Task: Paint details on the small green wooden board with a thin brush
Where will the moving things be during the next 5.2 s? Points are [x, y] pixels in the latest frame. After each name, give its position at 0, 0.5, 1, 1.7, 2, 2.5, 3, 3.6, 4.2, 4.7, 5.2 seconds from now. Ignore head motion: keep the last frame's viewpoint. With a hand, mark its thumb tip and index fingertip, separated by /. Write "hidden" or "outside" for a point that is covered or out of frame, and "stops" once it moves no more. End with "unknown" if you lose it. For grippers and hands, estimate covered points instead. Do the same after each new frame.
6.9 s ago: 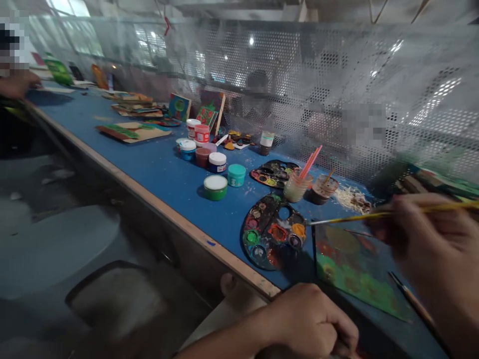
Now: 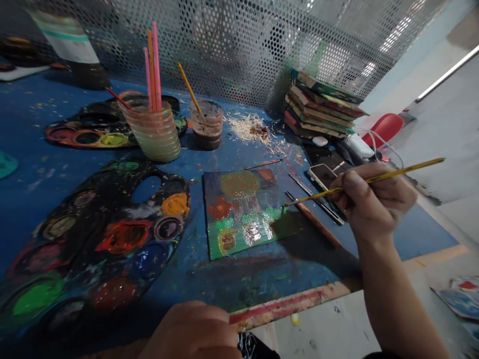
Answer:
thin yellow paintbrush: [363, 182] [361, 181] [365, 166] [239, 77] [211, 95] [203, 101] [203, 95] [205, 74] [199, 78] [204, 104] [206, 102]
right hand: [345, 178]/[338, 189] [343, 174]/[337, 186] [363, 156]/[356, 165] [240, 54]/[240, 73] [205, 93]/[211, 107] [199, 93]/[205, 109] [197, 93]/[205, 108] [194, 51]/[210, 80] [190, 58]/[209, 85] [204, 101]/[211, 116] [205, 102]/[209, 115]

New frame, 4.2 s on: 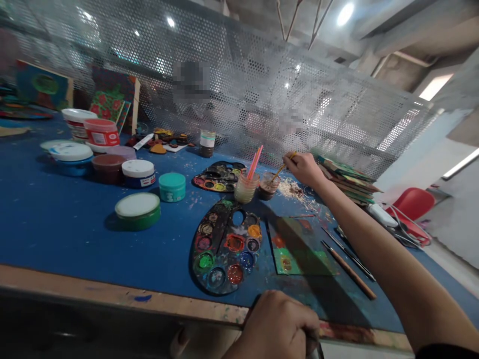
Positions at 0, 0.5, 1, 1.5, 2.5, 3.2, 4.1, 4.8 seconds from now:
thin yellow paintbrush: [284, 166] [279, 174] [280, 173] [292, 162] [290, 177] [291, 174] [294, 176] [337, 185]
right hand: [283, 159]/[287, 168] [279, 172]/[282, 180] [279, 172]/[280, 179] [295, 157]/[292, 163] [289, 174]/[288, 181] [291, 172]/[288, 178] [292, 176]/[288, 181] [346, 183]/[338, 183]

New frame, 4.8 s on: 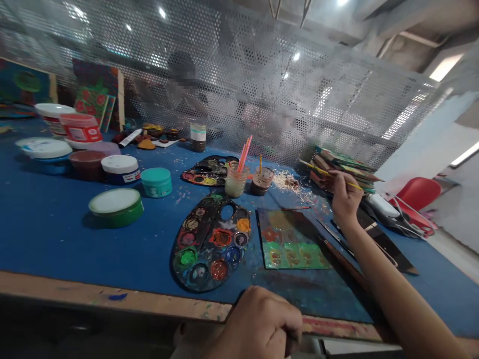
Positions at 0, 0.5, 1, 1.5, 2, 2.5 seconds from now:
thin yellow paintbrush: [331, 175] [345, 195] [347, 195] [277, 209] [278, 212] [284, 210]
left hand: [284, 343]/[287, 354] [286, 342]/[290, 356] [290, 343]/outside [294, 340]/outside [293, 345]/outside [294, 347]/outside
right hand: [340, 173]/[332, 173] [346, 190]/[348, 195] [356, 181]/[355, 193] [266, 207]/[268, 216] [266, 211]/[267, 220] [274, 208]/[276, 216]

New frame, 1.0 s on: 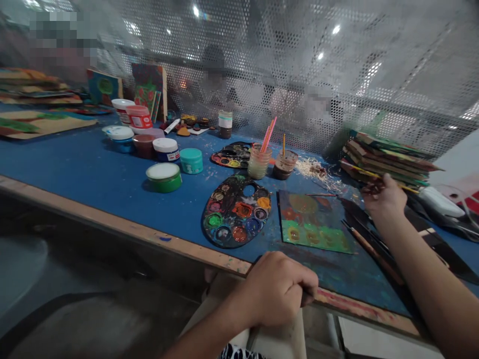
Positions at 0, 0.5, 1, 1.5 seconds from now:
thin yellow paintbrush: [380, 178] [294, 180] [295, 184] [302, 183]
right hand: [393, 161]/[392, 177] [282, 178]/[285, 188] [282, 182]/[284, 192] [291, 180]/[292, 189]

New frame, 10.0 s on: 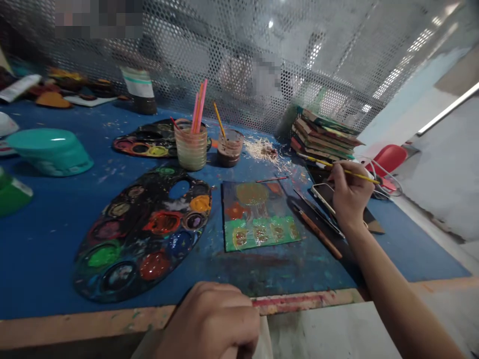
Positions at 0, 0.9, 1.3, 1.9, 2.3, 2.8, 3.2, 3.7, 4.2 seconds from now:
thin yellow paintbrush: [337, 169] [333, 177] [296, 179] [295, 157] [172, 198] [216, 179] [302, 176] [309, 173] [307, 177]
right hand: [337, 165]/[334, 165] [330, 178]/[321, 171] [293, 191]/[287, 176] [312, 143]/[297, 156] [121, 189]/[176, 207] [222, 150]/[231, 174] [317, 159]/[308, 175] stops

